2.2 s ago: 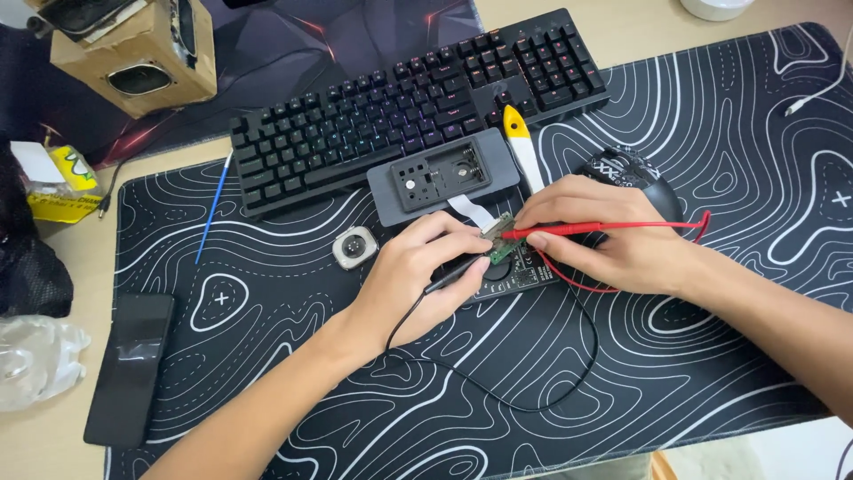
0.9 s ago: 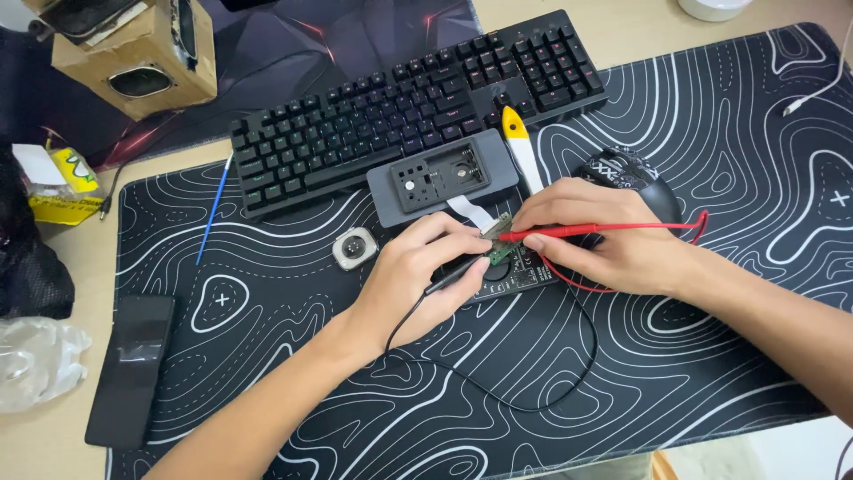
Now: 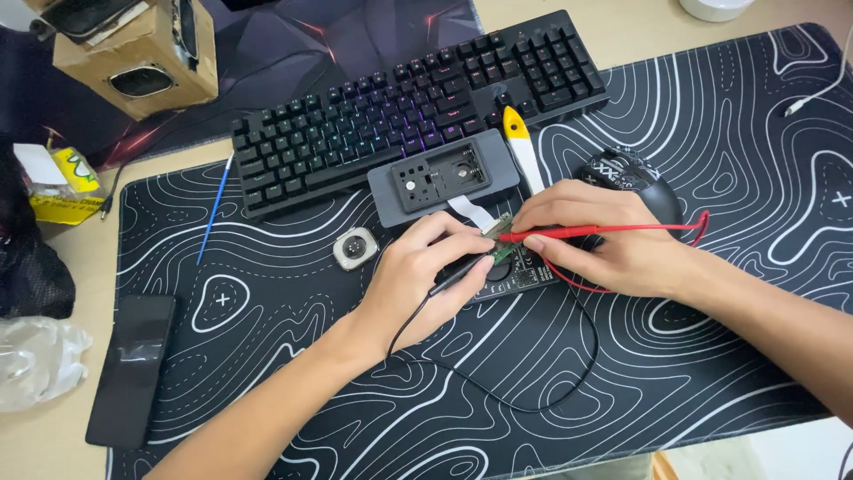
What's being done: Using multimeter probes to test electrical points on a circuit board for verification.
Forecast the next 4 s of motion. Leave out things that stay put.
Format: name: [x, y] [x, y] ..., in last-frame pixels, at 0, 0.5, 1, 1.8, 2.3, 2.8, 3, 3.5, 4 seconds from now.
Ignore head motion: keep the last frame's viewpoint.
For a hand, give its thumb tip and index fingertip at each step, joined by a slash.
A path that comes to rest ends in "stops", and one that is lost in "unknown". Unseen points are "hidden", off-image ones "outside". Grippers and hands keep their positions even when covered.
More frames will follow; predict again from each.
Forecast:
red multimeter probe: [560, 233] [559, 233] [558, 234] [561, 230] [560, 232] [558, 235] [563, 228] [555, 209] [553, 207]
black multimeter probe: [457, 276] [458, 275] [458, 275] [455, 277] [455, 277] [454, 277] [454, 278] [444, 257] [442, 261]
small green circuit board: [501, 239] [502, 238] [501, 239] [502, 239] [502, 239] [501, 240] [502, 239] [493, 217] [492, 219]
left hand: [487, 259]/[490, 254] [489, 257]/[490, 254] [488, 258]/[491, 255] [487, 259]/[488, 257] [486, 258]/[488, 256] [486, 261]/[489, 256] [486, 260]/[489, 257] [478, 237]/[479, 233] [479, 242]/[478, 237]
right hand: [526, 235]/[511, 233] [524, 235]/[511, 232] [521, 237]/[508, 233] [526, 235]/[513, 231] [524, 237]/[511, 233] [522, 238]/[508, 233] [530, 234]/[516, 231] [519, 212]/[507, 208] [516, 210]/[504, 205]

